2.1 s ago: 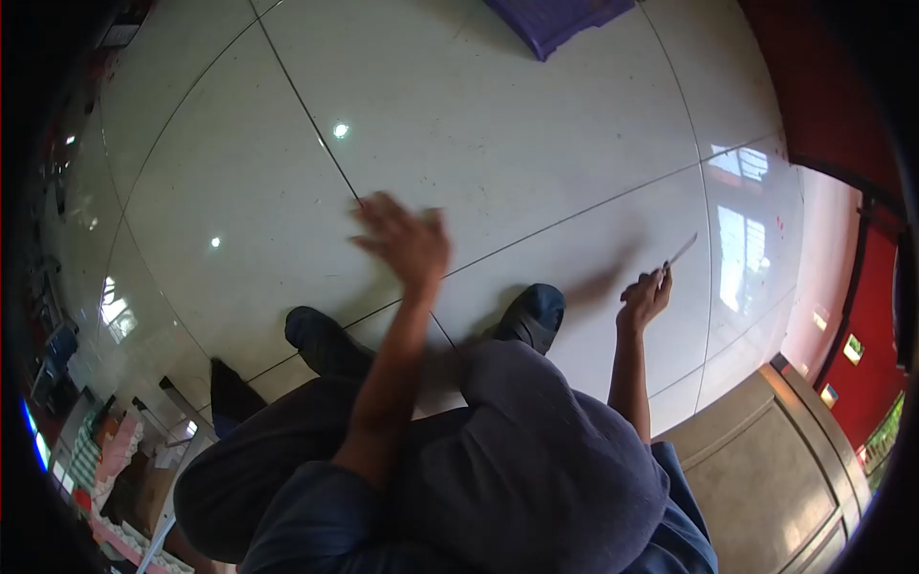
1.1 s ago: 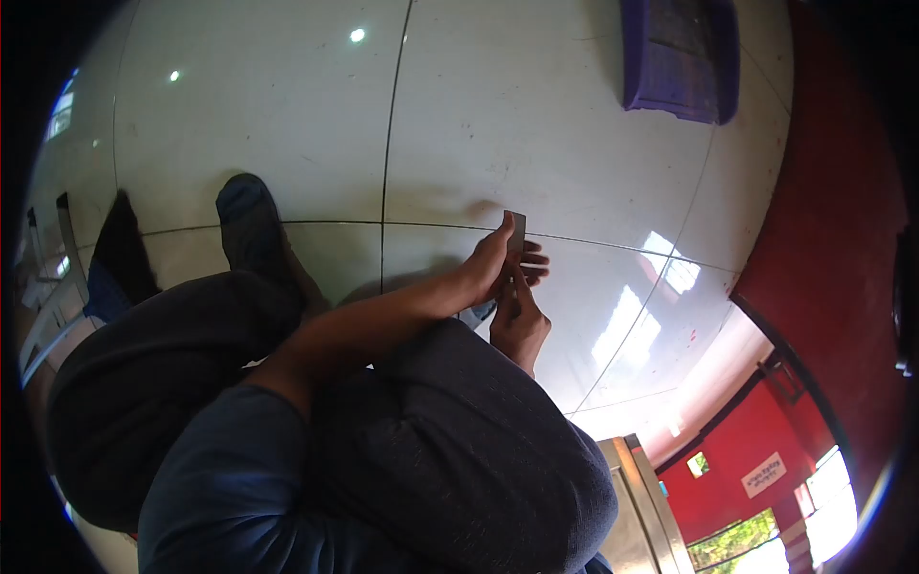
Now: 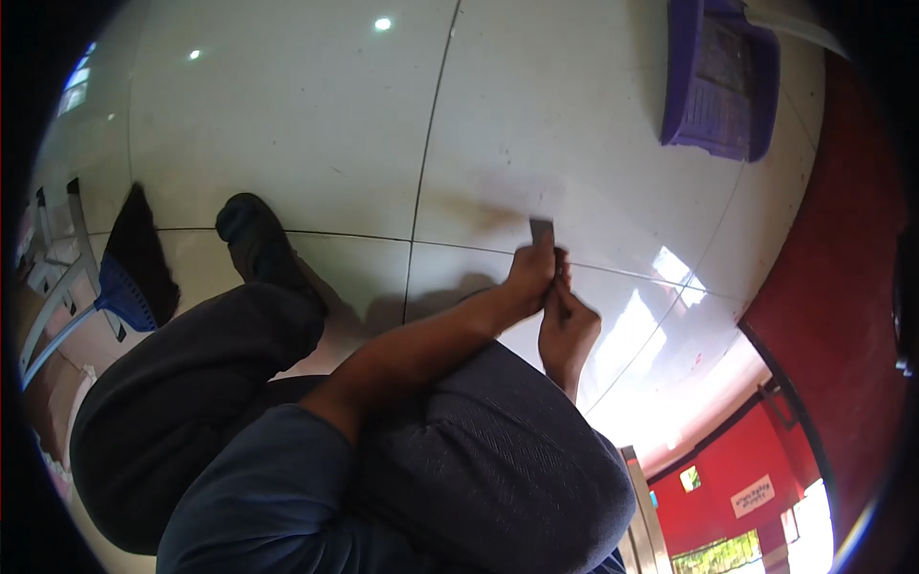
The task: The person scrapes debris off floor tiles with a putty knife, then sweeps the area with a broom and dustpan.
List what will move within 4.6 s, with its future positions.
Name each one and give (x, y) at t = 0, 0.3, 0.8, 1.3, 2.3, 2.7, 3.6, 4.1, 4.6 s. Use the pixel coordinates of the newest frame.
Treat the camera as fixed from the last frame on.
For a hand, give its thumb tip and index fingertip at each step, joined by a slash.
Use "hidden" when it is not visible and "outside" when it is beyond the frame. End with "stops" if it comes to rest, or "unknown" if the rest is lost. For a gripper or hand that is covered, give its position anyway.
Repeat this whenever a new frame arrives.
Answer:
metal putty knife: (550, 265) (546, 260) (536, 249) (547, 233) (575, 225) (570, 235) (530, 188) (516, 206) (540, 108)
left hand: (549, 232)/(567, 256) (546, 221)/(561, 246) (539, 215)/(553, 239) (548, 202)/(559, 225) (578, 200)/(585, 227) (576, 200)/(584, 227) (534, 153)/(543, 175) (521, 152)/(532, 174) (540, 74)/(551, 94)
right hand: (558, 290)/(559, 273) (550, 282)/(553, 268) (541, 280)/(543, 264) (555, 265)/(554, 250) (578, 264)/(578, 249) (576, 269)/(574, 258) (538, 226)/(537, 206) (529, 227)/(526, 218) (554, 130)/(548, 135)

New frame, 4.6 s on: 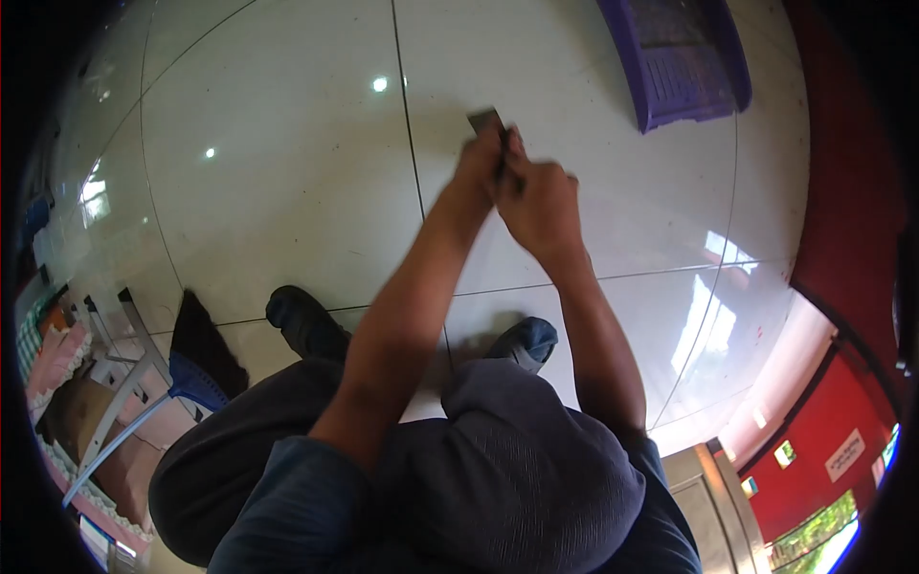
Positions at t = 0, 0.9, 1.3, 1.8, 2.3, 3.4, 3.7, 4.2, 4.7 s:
metal putty knife: (500, 151) (478, 99) (468, 106) (459, 172) (434, 118) (573, 134) (598, 174) (657, 211) (672, 340)
left hand: (496, 114)/(510, 130) (474, 74)/(493, 89) (465, 88)/(481, 103) (456, 137)/(469, 152) (432, 93)/(448, 107) (569, 102)/(584, 125) (598, 144)/(608, 167) (627, 145)/(620, 164) (622, 199)/(608, 149)
right hand: (509, 171)/(510, 176) (494, 123)/(493, 120) (480, 137)/(481, 132) (465, 185)/(463, 182) (455, 162)/(453, 152) (586, 174)/(579, 175) (611, 200)/(603, 192) (659, 248)/(652, 238) (660, 342)/(650, 343)

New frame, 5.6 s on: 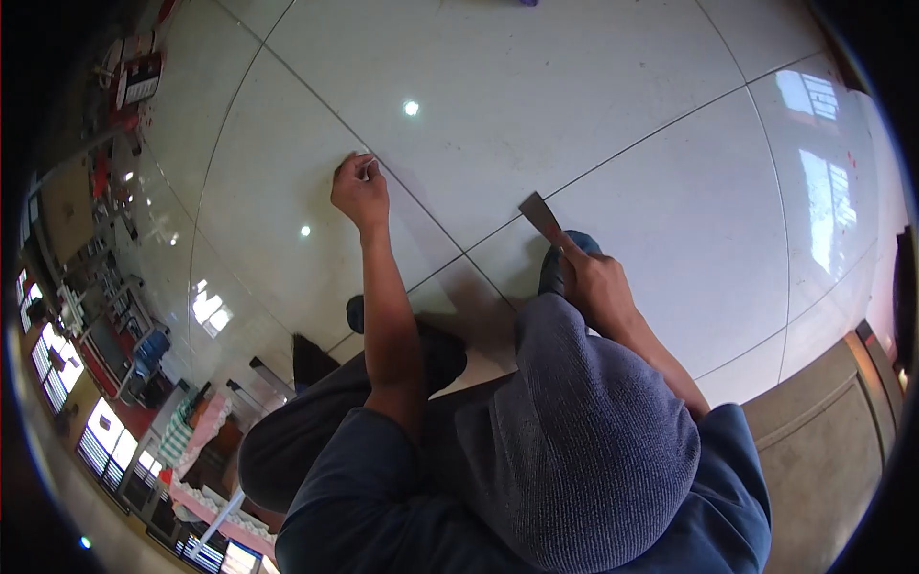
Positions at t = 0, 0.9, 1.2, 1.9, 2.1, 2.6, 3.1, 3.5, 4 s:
metal putty knife: (559, 237) (490, 186) (483, 184) (490, 193) (453, 151) (430, 231) (361, 260) (344, 272) (355, 258)
left hand: (373, 152)/(366, 159) (471, 168)/(506, 168) (482, 169)/(497, 163) (487, 168)/(504, 167) (449, 139)/(473, 139) (425, 217)/(438, 211) (361, 255)/(372, 249) (347, 261)/(348, 255) (352, 247)/(358, 240)
right hand: (568, 262)/(561, 229) (495, 210)/(489, 189) (472, 200)/(469, 176) (490, 203)/(487, 190) (472, 175)/(464, 153) (441, 249)/(431, 231) (369, 279)/(366, 262) (340, 286)/(347, 277) (352, 273)/(353, 256)

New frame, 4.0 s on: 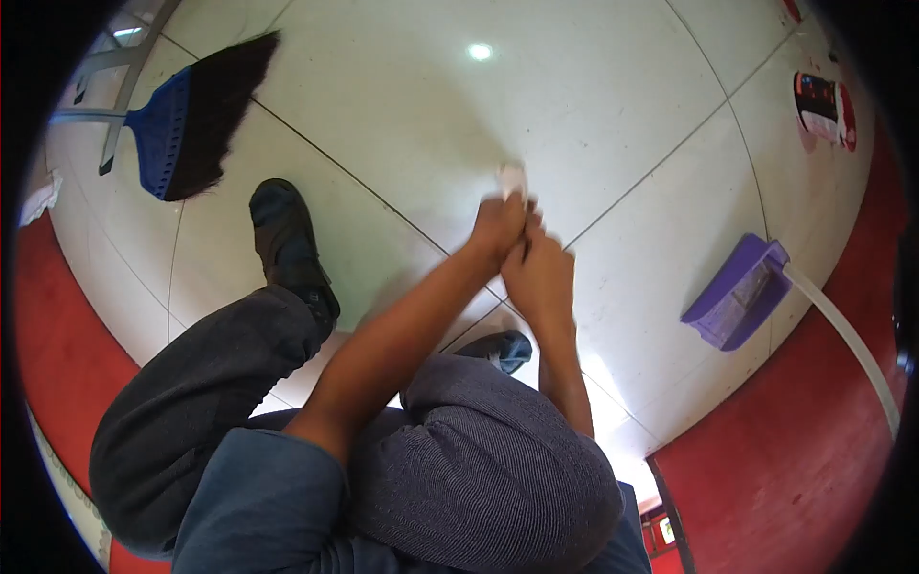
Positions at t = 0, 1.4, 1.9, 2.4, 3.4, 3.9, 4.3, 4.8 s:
metal putty knife: (518, 211) (603, 190) (632, 209) (662, 197) (642, 193) (642, 215) (661, 218) (679, 235)
left hand: (519, 192)/(534, 207) (604, 182)/(607, 195) (634, 195)/(641, 209) (666, 191)/(665, 207) (640, 182)/(646, 196) (639, 204)/(641, 218) (661, 207)/(661, 221) (473, 84)/(428, 50)
right hand: (524, 237)/(527, 215) (610, 216)/(605, 205) (642, 222)/(636, 216) (662, 227)/(655, 219) (658, 210)/(649, 206) (657, 243)/(654, 228) (667, 245)/(667, 230) (680, 252)/(671, 245)

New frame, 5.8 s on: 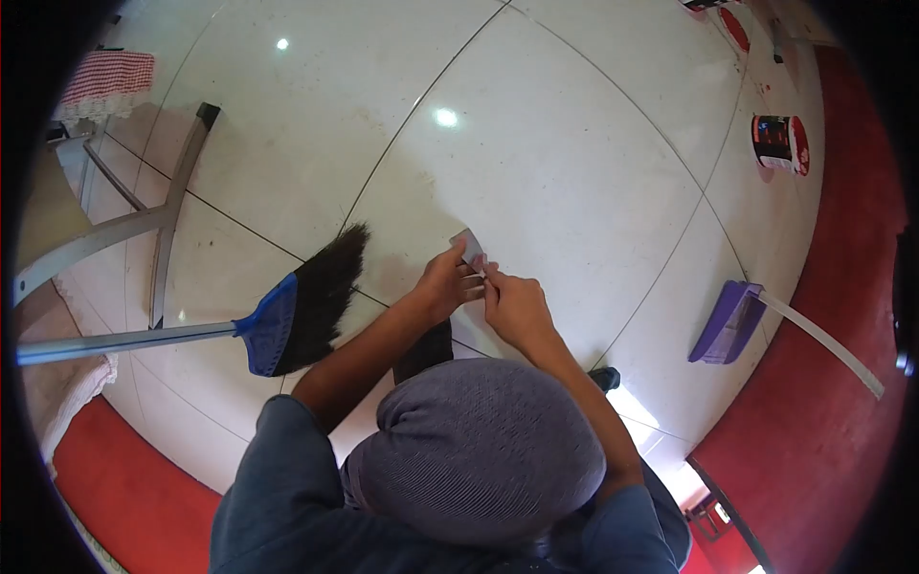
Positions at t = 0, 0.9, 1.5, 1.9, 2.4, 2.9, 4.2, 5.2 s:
metal putty knife: (480, 264) (458, 229) (455, 229) (458, 217) (449, 229) (443, 222) (447, 222) (461, 191)
left hand: (458, 236)/(485, 256) (452, 206)/(466, 215) (448, 209)/(465, 213) (457, 205)/(467, 211) (446, 203)/(456, 207) (439, 200)/(453, 195) (442, 203)/(456, 212) (460, 173)/(473, 185)
right hand: (491, 279)/(485, 260) (463, 235)/(462, 225) (458, 232)/(457, 229) (463, 224)/(463, 220) (455, 227)/(454, 225) (443, 235)/(446, 221) (445, 222)/(445, 211) (466, 194)/(471, 190)

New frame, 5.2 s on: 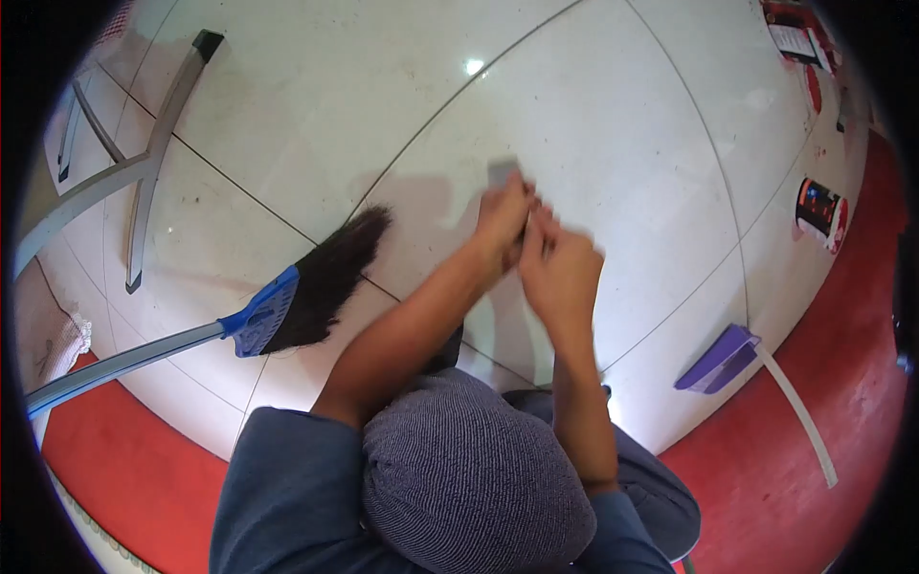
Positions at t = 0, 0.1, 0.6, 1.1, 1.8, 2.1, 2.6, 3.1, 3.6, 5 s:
metal putty knife: (518, 202) (521, 163) (536, 209) (561, 174) (577, 224) (563, 218) (488, 210) (472, 268) (449, 293) (463, 303)
left hand: (517, 173)/(530, 193) (520, 137)/(534, 154) (534, 180)/(548, 197) (561, 150)/(572, 166) (573, 195)/(582, 214) (557, 187)/(571, 207) (488, 180)/(500, 198) (467, 232)/(482, 252) (436, 259)/(456, 278) (448, 268)/(465, 289)
right hand: (533, 220)/(535, 210) (535, 182)/(537, 176) (557, 222)/(552, 214) (583, 184)/(580, 186) (592, 242)/(592, 235) (579, 235)/(575, 235) (502, 246)/(502, 220) (481, 293)/(477, 264) (460, 327)/(460, 302) (462, 341)/(466, 312)

